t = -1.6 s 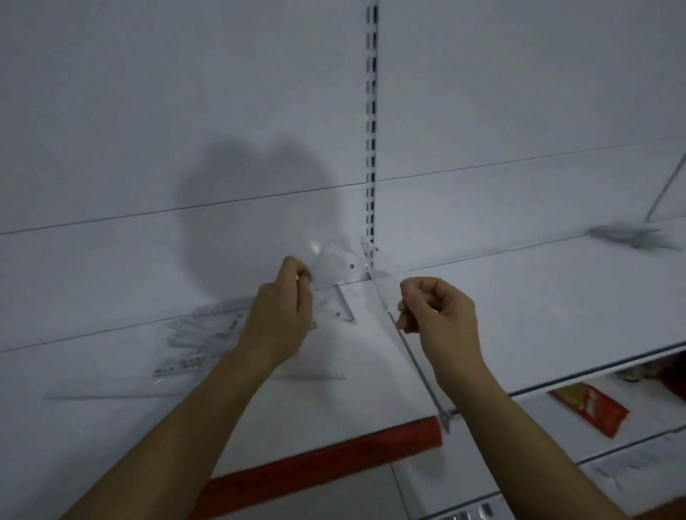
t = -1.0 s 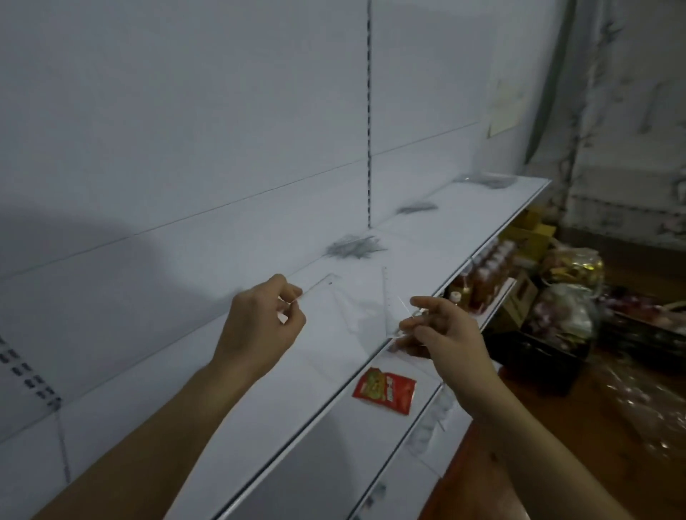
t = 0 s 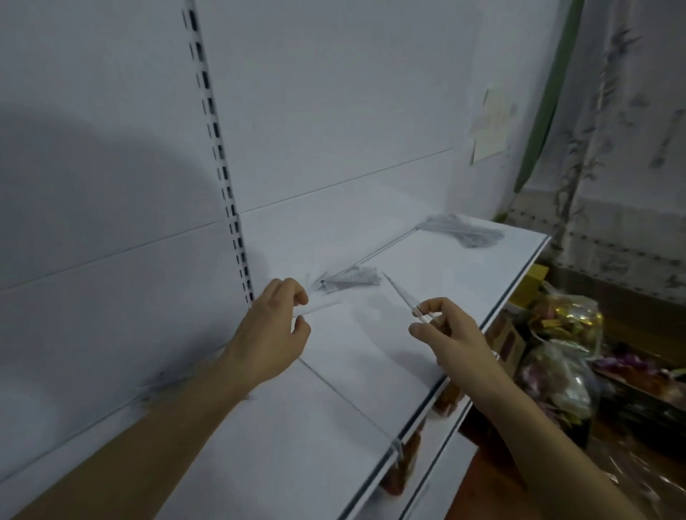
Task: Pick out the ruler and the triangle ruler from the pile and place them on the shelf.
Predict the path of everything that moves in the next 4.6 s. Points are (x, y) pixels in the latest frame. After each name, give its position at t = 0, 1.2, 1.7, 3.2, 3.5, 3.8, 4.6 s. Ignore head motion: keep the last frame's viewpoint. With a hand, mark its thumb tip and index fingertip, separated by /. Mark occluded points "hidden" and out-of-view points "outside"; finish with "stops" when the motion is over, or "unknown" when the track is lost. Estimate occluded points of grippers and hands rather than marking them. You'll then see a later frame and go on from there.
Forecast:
clear plastic triangle ruler: (407, 298) (366, 270) hidden hidden hidden hidden hidden
left hand: (300, 314)/(305, 303) (312, 307)/(313, 288) (233, 379)/(210, 349) unknown
right hand: (409, 322)/(411, 314) (372, 285)/(364, 255) (324, 349)/(300, 307) unknown

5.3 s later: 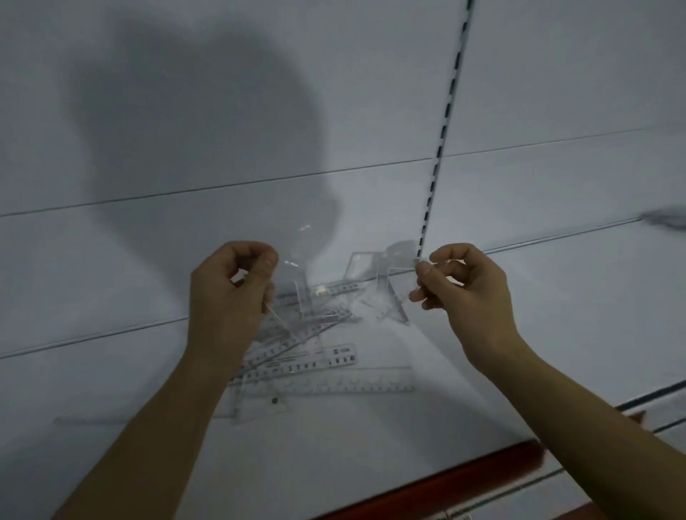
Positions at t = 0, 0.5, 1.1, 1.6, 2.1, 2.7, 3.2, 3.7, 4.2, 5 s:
clear plastic triangle ruler: (289, 300) (632, 279) outside outside outside outside outside hidden hidden hidden
clear plastic triangle ruler: (381, 279) outside outside outside outside hidden hidden hidden hidden hidden
left hand: (268, 255)/(273, 255) (581, 254)/(572, 249) outside outside outside outside outside outside/(680, 208) (671, 313)/(597, 294) outside
right hand: (423, 264)/(431, 263) outside outside outside outside outside outside outside outside outside

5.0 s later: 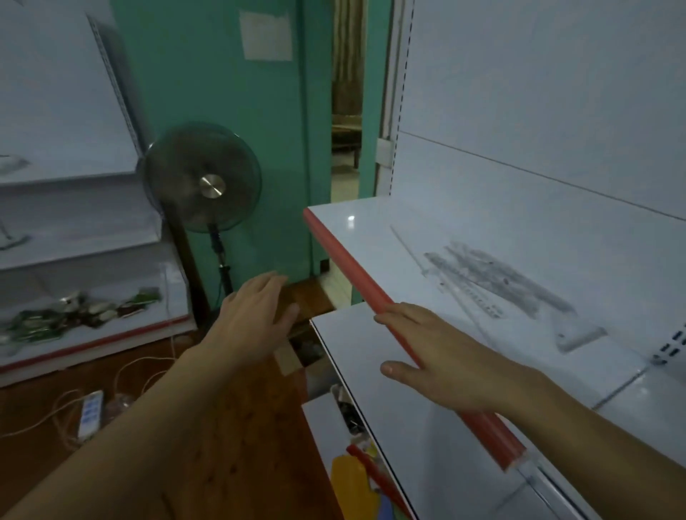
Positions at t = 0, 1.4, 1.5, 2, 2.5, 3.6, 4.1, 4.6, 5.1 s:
clear plastic triangle ruler: hidden (489, 259) (488, 258) (484, 250) (481, 226) hidden hidden hidden hidden
clear plastic triangle ruler: hidden hidden hidden (503, 278) (539, 257) hidden hidden hidden hidden
left hand: (298, 303)/(287, 273) (474, 257)/(485, 261) (475, 255)/(483, 258) (477, 249)/(489, 241) (475, 221)/(472, 226) unknown
right hand: (378, 361)/(373, 307) (507, 299)/(516, 286) (509, 298)/(514, 286) (518, 288)/(523, 270) (543, 268)/(543, 267) unknown

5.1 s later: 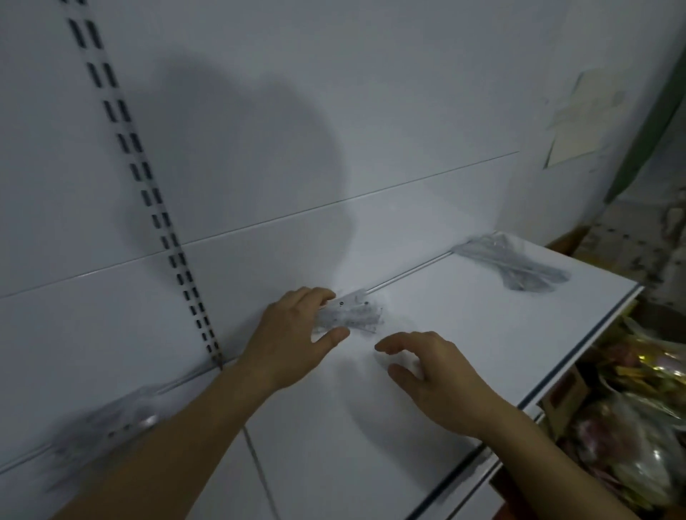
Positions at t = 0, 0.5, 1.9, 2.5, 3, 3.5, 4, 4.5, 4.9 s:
left hand: (347, 327)/(332, 299) (311, 335)/(300, 317) unknown
right hand: (391, 363)/(375, 348) (380, 352)/(363, 341) unknown

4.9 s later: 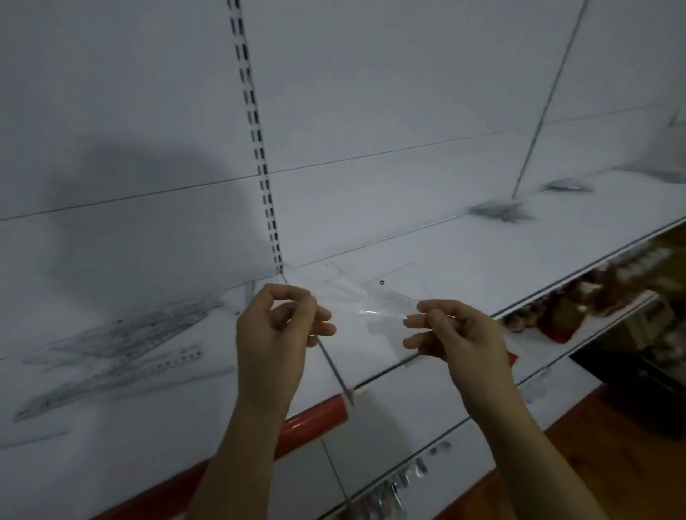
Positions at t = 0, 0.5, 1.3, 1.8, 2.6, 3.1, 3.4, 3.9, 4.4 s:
clear plastic triangle ruler: (338, 295) (620, 266) (533, 180) (550, 176) (610, 164) (612, 168) hidden hidden hidden
clear plastic triangle ruler: (388, 295) outside (539, 194) (539, 192) hidden hidden hidden hidden hidden
left hand: (307, 299)/(309, 303) (563, 274)/(570, 281) (504, 210)/(508, 211) (513, 203)/(516, 209) (569, 176)/(562, 176) (538, 203)/(505, 197) (486, 255)/(442, 241) (347, 417)/(264, 397) (101, 488)/outside
right hand: (436, 312)/(418, 310) outside (567, 202)/(554, 203) (556, 193)/(551, 190) (618, 191)/(614, 188) (577, 205)/(562, 201) (554, 251)/(523, 235) (481, 383)/(432, 374) (308, 420)/(238, 420)

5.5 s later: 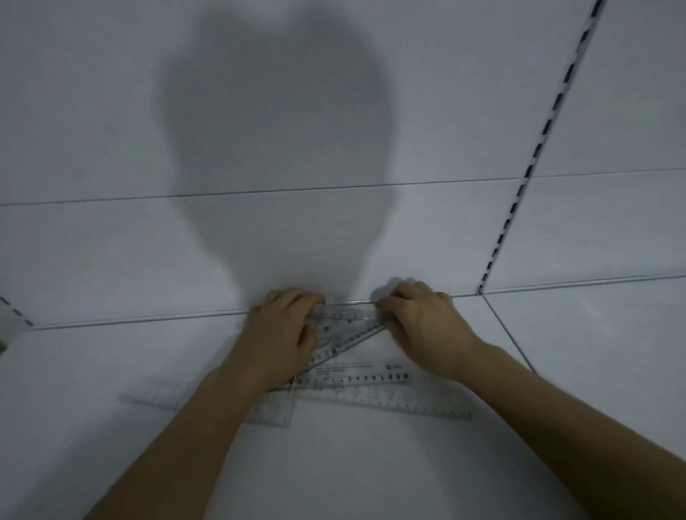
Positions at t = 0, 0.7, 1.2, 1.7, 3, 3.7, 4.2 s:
clear plastic triangle ruler: hidden (338, 295) (376, 284) (383, 279) outside outside outside
clear straight ruler with black numbers: (348, 315) (342, 309) (347, 310) (335, 298) outside outside outside
left hand: (311, 330)/(323, 306) (305, 310)/(313, 306) (307, 307)/(298, 302) (274, 282)/(279, 271) outside outside outside
right hand: (395, 323)/(382, 309) (387, 307)/(385, 309) (421, 297)/(409, 304) (420, 296)/(410, 302) outside outside outside

